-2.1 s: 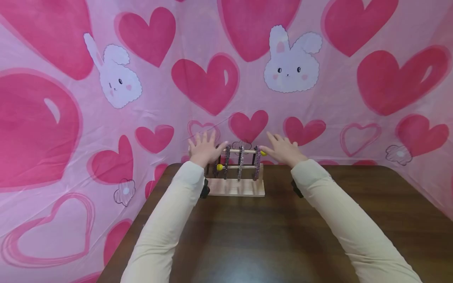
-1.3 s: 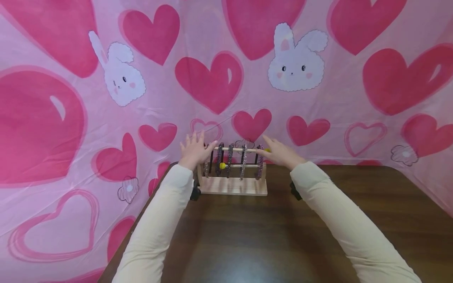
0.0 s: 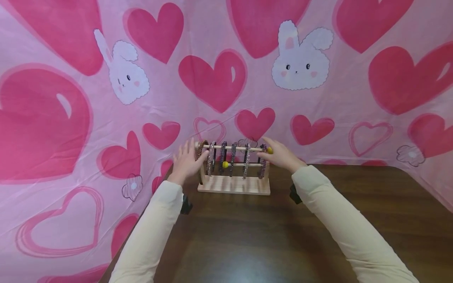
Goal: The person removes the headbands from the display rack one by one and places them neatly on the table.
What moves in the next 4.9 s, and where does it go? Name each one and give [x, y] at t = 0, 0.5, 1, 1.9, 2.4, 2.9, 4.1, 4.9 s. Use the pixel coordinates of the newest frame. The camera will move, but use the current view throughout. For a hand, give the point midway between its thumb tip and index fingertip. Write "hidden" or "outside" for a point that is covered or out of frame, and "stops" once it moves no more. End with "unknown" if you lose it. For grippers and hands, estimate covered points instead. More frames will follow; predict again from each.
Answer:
purple beaded headband: [263, 163] [263, 163] [263, 163] [263, 163] [263, 162] [264, 162] [270, 152] [280, 151]
left hand: [199, 145] [195, 152] [197, 164] [197, 179] [199, 180] [200, 185] [200, 186] unknown
right hand: [260, 145] [259, 146] [259, 146] [260, 148] [260, 148] [261, 147] [268, 141] [277, 139]

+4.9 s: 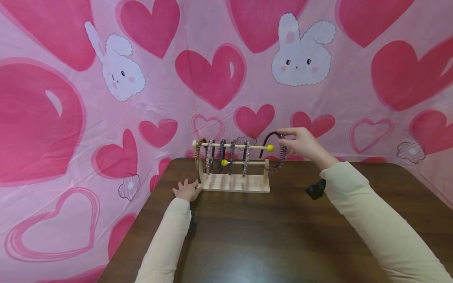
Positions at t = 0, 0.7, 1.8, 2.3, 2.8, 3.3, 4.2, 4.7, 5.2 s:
purple beaded headband: [280, 149] [295, 147] [309, 156] [308, 163] [306, 169] [303, 177] [298, 182] stops
right hand: [278, 137] [297, 133] [317, 141] [318, 151] [317, 159] [316, 168] [312, 180] [309, 185] [307, 187]

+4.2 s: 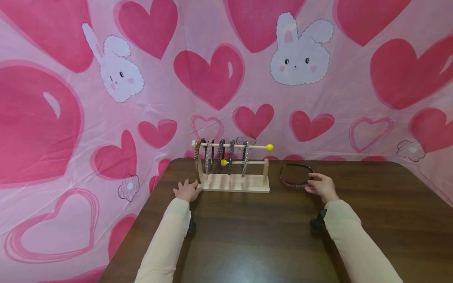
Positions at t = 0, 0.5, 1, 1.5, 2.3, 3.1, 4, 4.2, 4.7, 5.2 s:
right hand: [311, 179] [308, 185] [306, 186] [308, 183] [315, 156] [304, 135] [283, 127] [278, 127] [267, 129] [258, 134]

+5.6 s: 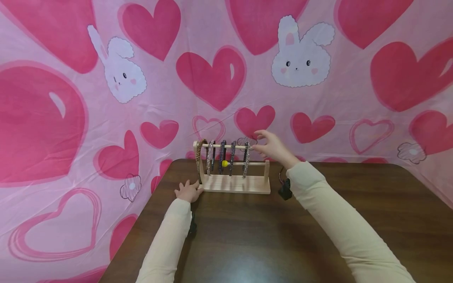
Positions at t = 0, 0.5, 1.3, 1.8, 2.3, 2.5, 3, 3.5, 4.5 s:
silver beaded black headband: [246, 159] [246, 159] [247, 159] [250, 158] [253, 156] [255, 154] [261, 149] [269, 144] [289, 140]
right hand: [253, 140] [248, 145] [244, 149] [246, 148] [251, 143] [253, 141] [260, 137] [268, 132] [292, 125]

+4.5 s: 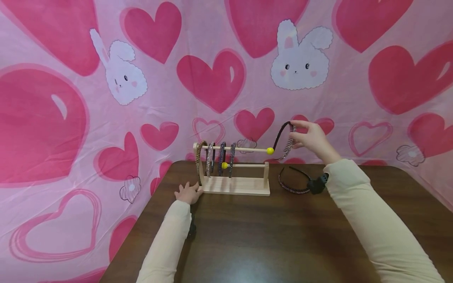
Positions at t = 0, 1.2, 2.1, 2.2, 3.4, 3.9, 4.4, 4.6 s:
silver beaded black headband: [288, 141] [319, 149] [331, 164] [332, 166] [332, 181] [333, 184] stops
right hand: [291, 127] [329, 136] [345, 155] [346, 157] [351, 181] [349, 188] stops

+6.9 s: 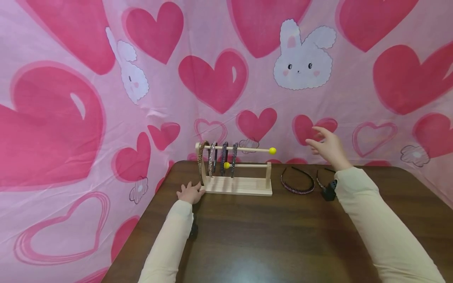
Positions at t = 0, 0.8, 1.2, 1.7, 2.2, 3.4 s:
right hand: [311, 133] [282, 130] [271, 131] [262, 135] [253, 138] [230, 148]

